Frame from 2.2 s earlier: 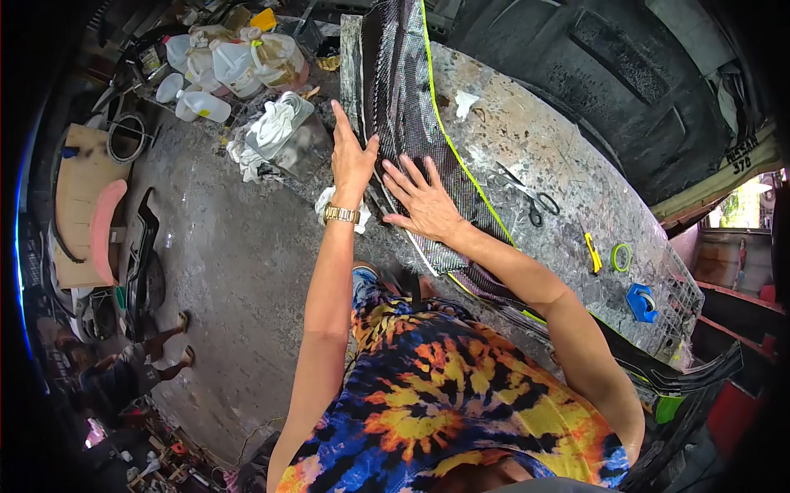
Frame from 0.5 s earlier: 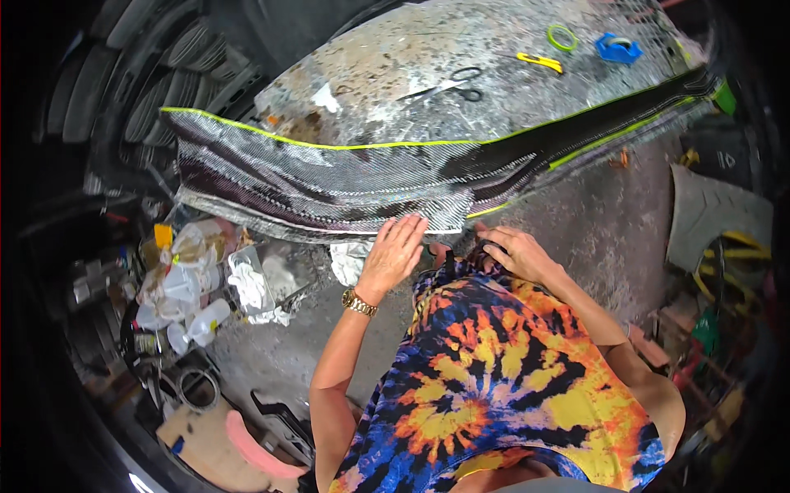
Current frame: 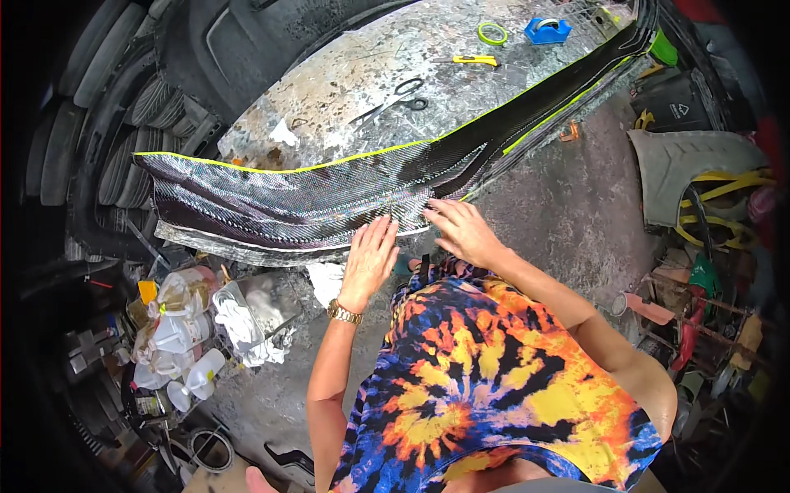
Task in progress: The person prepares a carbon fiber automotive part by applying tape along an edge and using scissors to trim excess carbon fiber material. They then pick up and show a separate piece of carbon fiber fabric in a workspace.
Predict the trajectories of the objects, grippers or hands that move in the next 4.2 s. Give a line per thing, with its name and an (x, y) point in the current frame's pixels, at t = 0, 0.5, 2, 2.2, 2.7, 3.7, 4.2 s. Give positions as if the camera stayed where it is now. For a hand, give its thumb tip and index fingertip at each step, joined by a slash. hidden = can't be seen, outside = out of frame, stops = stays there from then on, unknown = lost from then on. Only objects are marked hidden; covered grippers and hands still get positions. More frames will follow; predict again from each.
long carbon fiber sheet with yellow taped edge: (294, 203) (293, 206) (291, 202) (291, 204) (288, 208) (295, 203) (321, 219)
left hand: (394, 246)/(394, 220) (389, 214)/(396, 198) (392, 209)/(392, 198) (397, 203)/(391, 199) (397, 213)/(389, 203) (403, 207)/(394, 199) (437, 314)/(438, 324)
right hand: (440, 237)/(430, 210) (420, 214)/(418, 206) (411, 195)/(419, 172) (407, 194)/(418, 185) (415, 208)/(428, 188) (424, 133)/(432, 125) (431, 121)/(430, 115)

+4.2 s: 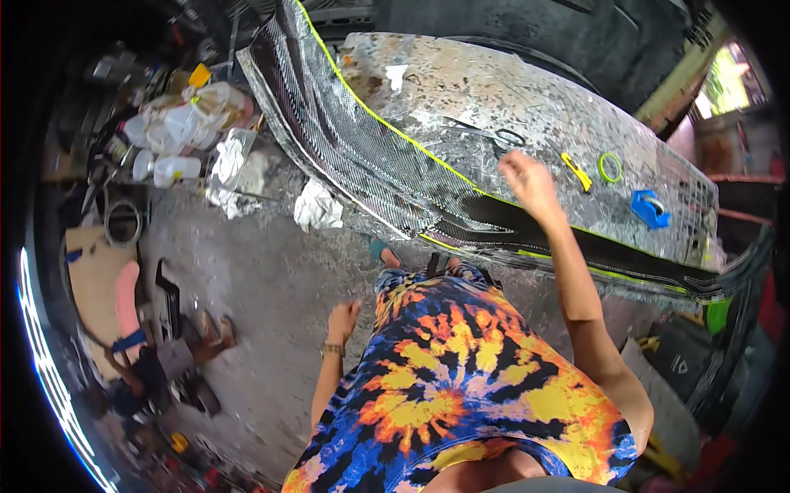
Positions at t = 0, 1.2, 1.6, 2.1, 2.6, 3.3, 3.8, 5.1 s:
black-handled scissors: (491, 136) (491, 136) (491, 136) (491, 136) (489, 130) (497, 138) (377, 49) (360, 36)
long carbon fiber sheet with yellow taped edge: (358, 154) (376, 154) (363, 144) (360, 147) (356, 138) (359, 145) (353, 137) hidden
left hand: (361, 299)/(355, 305) (397, 206)/(367, 211) (398, 206)/(355, 210) (392, 206)/(346, 209) (368, 213)/(342, 198) (357, 71)/(321, 51) (349, 74)/(318, 52) unknown
right hand: (497, 174)/(502, 170) (434, 249)/(422, 216) (433, 250)/(421, 216) (429, 249)/(418, 217) (497, 137)/(501, 123) (513, 153)/(512, 140) (375, 57)/(382, 58) (378, 46)/(396, 36)

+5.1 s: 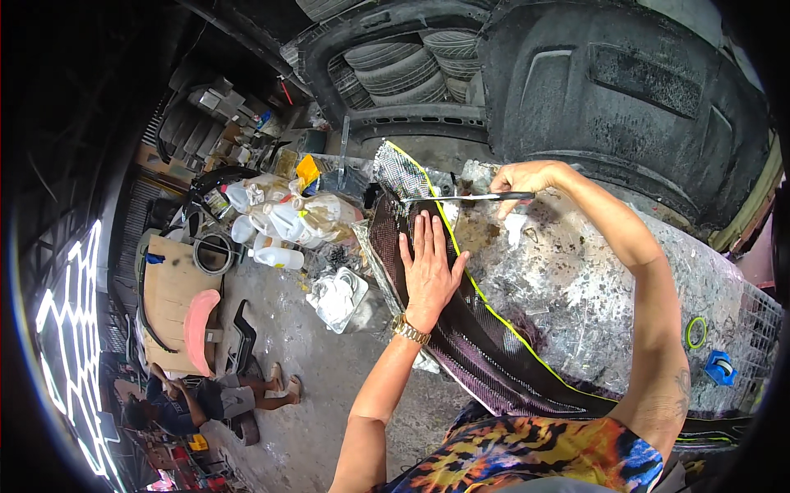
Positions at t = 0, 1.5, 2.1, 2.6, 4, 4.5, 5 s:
black-handled scissors: (479, 197) (649, 368) (525, 421) (294, 286) (351, 216) (347, 224) (365, 200)
long carbon fiber sheet with yellow taped edge: hidden (454, 326) (454, 326) (454, 326) (447, 308) (448, 311) (454, 306)
right hand: (498, 219)/(516, 202) (626, 408)/(633, 392) (499, 453)/(500, 437) (308, 268)/(285, 281) (356, 192)/(337, 200) (349, 196)/(331, 207) (380, 177)/(354, 184)

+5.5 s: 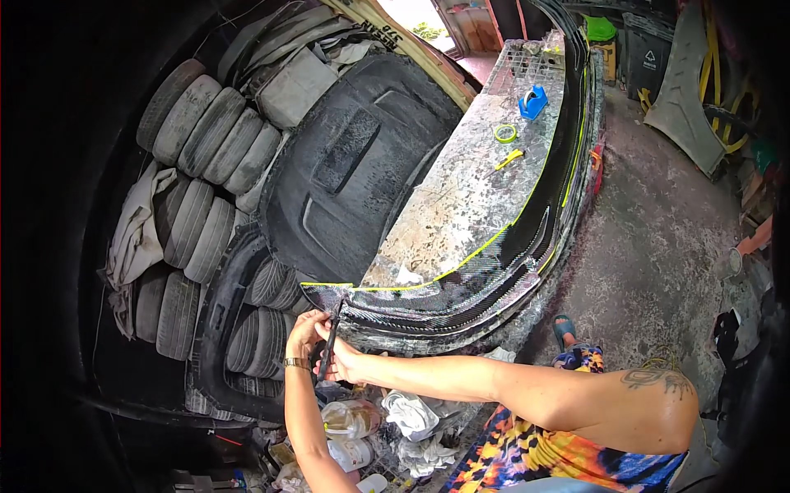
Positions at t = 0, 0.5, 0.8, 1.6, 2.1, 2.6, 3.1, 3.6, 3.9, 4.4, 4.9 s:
black-handled scissors: (332, 335) (331, 346) (330, 344) (346, 370) (416, 255) (380, 277) (362, 272) (361, 271) (362, 267) (364, 265) (356, 286)
left hand: (326, 314)/(323, 319) (322, 301)/(324, 318) (329, 305)/(323, 312) (326, 299)/(325, 312) (334, 303)/(336, 303) (333, 311)/(334, 315) stops
right hand: (318, 325)/(321, 353) (318, 335)/(321, 364) (316, 335)/(320, 361) (340, 374)/(355, 404) (449, 261)/(450, 252) (402, 265)/(405, 267) (383, 255)/(380, 251) (381, 253)/(377, 251) (380, 248)/(375, 241) (382, 247)/(379, 244) (372, 271)/(372, 268)

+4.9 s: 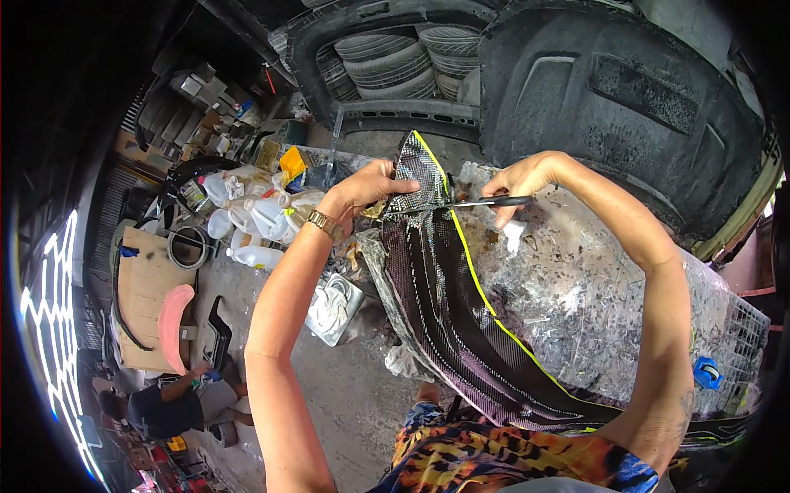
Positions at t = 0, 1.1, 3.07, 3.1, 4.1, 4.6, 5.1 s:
black-handled scissors: (472, 203) (464, 201) (452, 191) (457, 187) (594, 316) (597, 323) (597, 323)
small carbon fiber offcut: hidden hidden (424, 155) (422, 151) (565, 331) stops
left hand: (422, 186)/(424, 186) (421, 188)/(424, 187) (416, 171)/(415, 169) (414, 164)/(411, 163) (422, 234)/(415, 174) (422, 229)/(401, 198) (437, 233)/(406, 202)
right hand: (498, 229)/(506, 213) (487, 225)/(499, 207) (487, 221)/(497, 198) (490, 218)/(499, 195) (591, 333)/(600, 321) (571, 325)/(577, 312) (416, 313)/(447, 269)

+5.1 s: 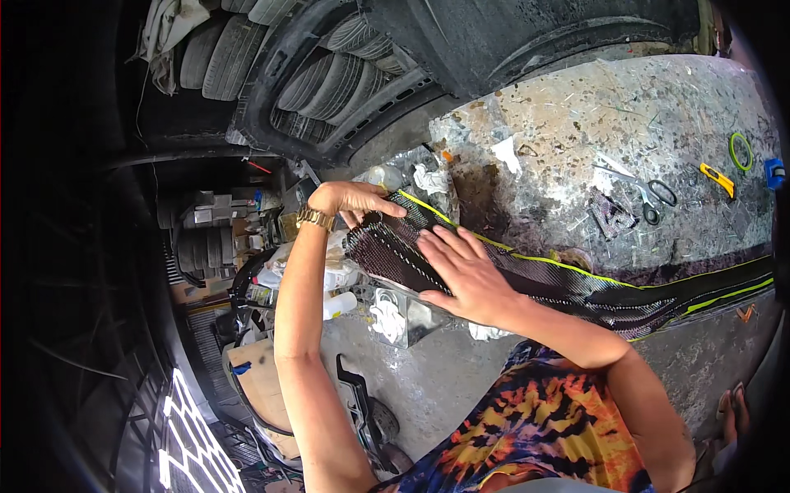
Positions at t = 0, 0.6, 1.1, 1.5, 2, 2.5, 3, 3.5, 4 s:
long carbon fiber sheet with yellow taped edge: (488, 281) (491, 276) (493, 276) (490, 276) (493, 281) (488, 287) (490, 283) (504, 283) (486, 292)
left hand: (408, 215)/(386, 201) (397, 209)/(389, 201) (397, 200)/(388, 194) (381, 232)/(376, 192) (370, 224)/(348, 187) (373, 246)/(342, 240) (375, 252)/(323, 247) (376, 247)/(318, 244) (391, 243)/(332, 240)
right hand: (426, 293)/(429, 240) (395, 275)/(400, 215) (410, 267)/(406, 214) (395, 275)/(384, 229) (393, 277)/(387, 231) (405, 261)/(387, 227) (403, 269)/(388, 232) (445, 302)/(434, 269) (423, 241)/(391, 212)

